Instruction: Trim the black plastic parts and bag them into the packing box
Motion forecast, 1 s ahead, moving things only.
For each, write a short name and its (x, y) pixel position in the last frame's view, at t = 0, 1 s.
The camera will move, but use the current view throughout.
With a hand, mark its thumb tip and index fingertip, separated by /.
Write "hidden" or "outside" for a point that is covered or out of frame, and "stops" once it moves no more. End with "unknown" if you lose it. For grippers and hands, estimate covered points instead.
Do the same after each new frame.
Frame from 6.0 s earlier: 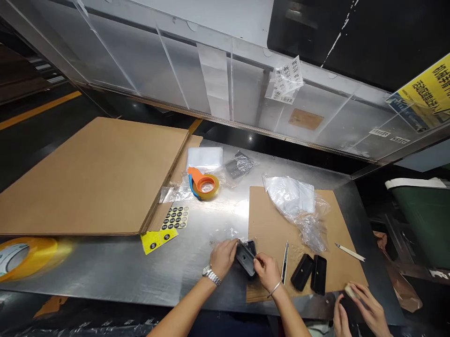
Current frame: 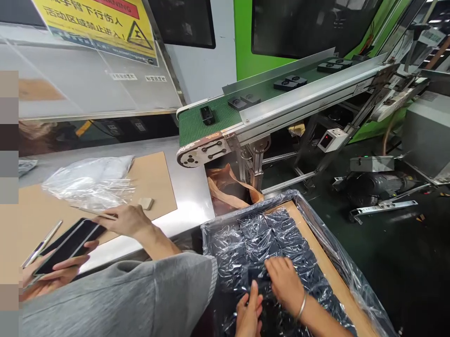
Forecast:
left hand: (248, 277)/(255, 284) (174, 221)/(180, 223)
right hand: (271, 274)/(265, 262) (280, 211)/(273, 205)

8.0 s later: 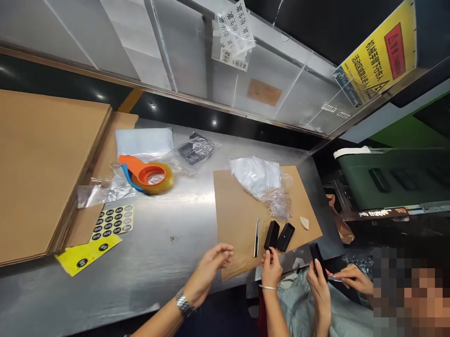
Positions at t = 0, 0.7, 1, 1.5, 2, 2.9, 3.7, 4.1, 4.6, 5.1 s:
black plastic shell: hidden (244, 251) (242, 256) (238, 253) (242, 253) (245, 270) (244, 280) (243, 273) (239, 273) (231, 287)
left hand: (233, 251)/(234, 249) (242, 246)/(243, 230) (242, 250)/(242, 236) (234, 238)/(252, 246) (236, 237)/(255, 246) (243, 249)/(258, 263) (246, 259)/(254, 270) (246, 257)/(253, 260) (240, 258)/(248, 257) (230, 258)/(252, 288)

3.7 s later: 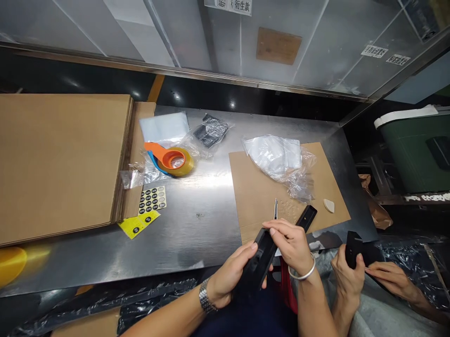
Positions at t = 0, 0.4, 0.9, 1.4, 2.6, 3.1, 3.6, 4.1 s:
black plastic shell: (257, 262) (258, 254) (253, 254) (245, 266) (239, 210) stops
black plastic shell: (306, 219) (306, 219) (306, 219) (306, 219) (305, 220) (286, 237) (285, 242) (289, 244)
left hand: (259, 242)/(267, 254) (259, 241)/(267, 244) (253, 241)/(262, 239) (244, 239)/(265, 271) (240, 208)/(234, 199) (285, 226)/(286, 215) (287, 229)/(287, 219) (295, 231)/(296, 224)
right hand: (273, 229)/(264, 226) (272, 237)/(268, 229) (268, 235)/(265, 230) (271, 235)/(260, 225) (339, 239)/(332, 241) (281, 260)/(300, 247) (296, 274)/(298, 256) (305, 233)/(300, 224)

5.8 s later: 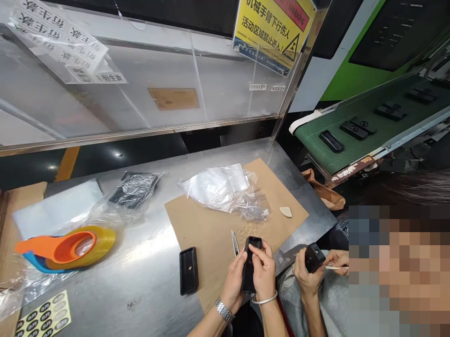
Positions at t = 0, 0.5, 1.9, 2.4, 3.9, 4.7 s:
black plastic shell: (252, 264) (249, 267) (211, 281) (194, 293) (206, 316) (212, 305)
left hand: (247, 253)/(252, 248) (245, 254)/(248, 245) (206, 266)/(220, 266) (195, 275)/(202, 279) (194, 307)/(207, 280) outside/(206, 303)
right hand: (257, 251)/(251, 246) (257, 246)/(258, 237) (261, 254)/(256, 249) (206, 315)/(203, 294) (210, 309)/(209, 292) (217, 301)/(221, 288)

